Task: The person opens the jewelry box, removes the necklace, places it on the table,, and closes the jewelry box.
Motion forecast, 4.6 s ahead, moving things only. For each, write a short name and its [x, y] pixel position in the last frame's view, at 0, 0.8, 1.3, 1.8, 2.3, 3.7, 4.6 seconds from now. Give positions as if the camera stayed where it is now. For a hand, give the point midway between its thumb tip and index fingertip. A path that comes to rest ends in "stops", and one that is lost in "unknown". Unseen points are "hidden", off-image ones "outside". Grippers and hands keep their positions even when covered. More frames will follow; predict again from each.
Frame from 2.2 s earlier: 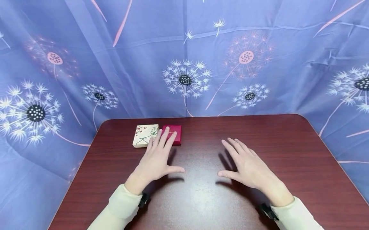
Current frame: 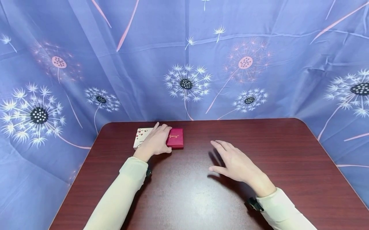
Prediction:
red jewelry box lid with gold lettering: [175, 137] [184, 140] [192, 146] [196, 152] [198, 156] [202, 158] [202, 158]
red jewelry box base with black lining: [175, 140] [184, 143] [192, 149] [196, 155] [198, 159] [202, 160] [202, 160]
left hand: [173, 138] [182, 141] [190, 148] [195, 154] [196, 158] stops

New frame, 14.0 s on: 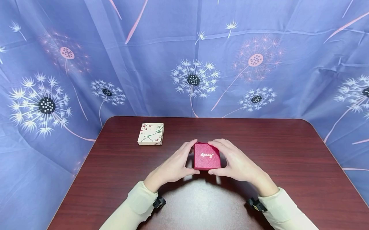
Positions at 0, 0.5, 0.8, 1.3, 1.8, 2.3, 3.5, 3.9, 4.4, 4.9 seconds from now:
red jewelry box lid with gold lettering: [207, 155] [207, 155] [207, 155] [207, 155] [208, 155] [209, 154] [228, 151] [239, 151] [251, 151] [261, 153]
right hand: [211, 157] [210, 157] [211, 157] [210, 157] [211, 157] [212, 157] [232, 153] [243, 153] [254, 154] [264, 155]

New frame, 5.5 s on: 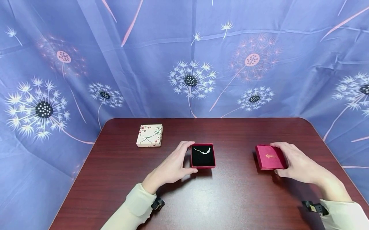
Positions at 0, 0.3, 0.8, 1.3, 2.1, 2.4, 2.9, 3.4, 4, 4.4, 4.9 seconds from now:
red jewelry box lid with gold lettering: [271, 157] [275, 159] [278, 162] stops
red jewelry box base with black lining: [203, 156] [203, 156] [203, 156] [203, 156] [203, 156] [203, 156] [203, 158] [204, 159] [205, 163] [205, 165] [207, 168]
silver beaded necklace: [204, 152] [204, 152] [204, 153] [204, 152] [205, 152] [205, 153] [205, 154] [206, 155] [207, 159] [207, 161] [207, 165]
left hand: [197, 156] [197, 156] [197, 156] [197, 156] [198, 156] [198, 157] [198, 158] [199, 158] [200, 163] [200, 165] [201, 168]
right hand: [275, 159] [279, 161] [282, 164] [283, 167] [281, 166] [277, 159] [257, 154] [232, 157] [218, 162] [217, 165] [218, 168]

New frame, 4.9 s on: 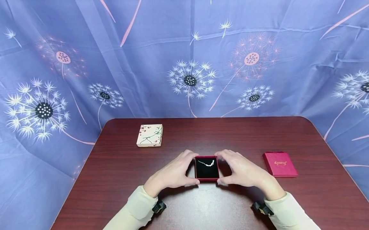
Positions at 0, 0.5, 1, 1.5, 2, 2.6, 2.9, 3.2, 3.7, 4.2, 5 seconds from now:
silver beaded necklace: [208, 165] [207, 167] [207, 167] [207, 167] [207, 169] stops

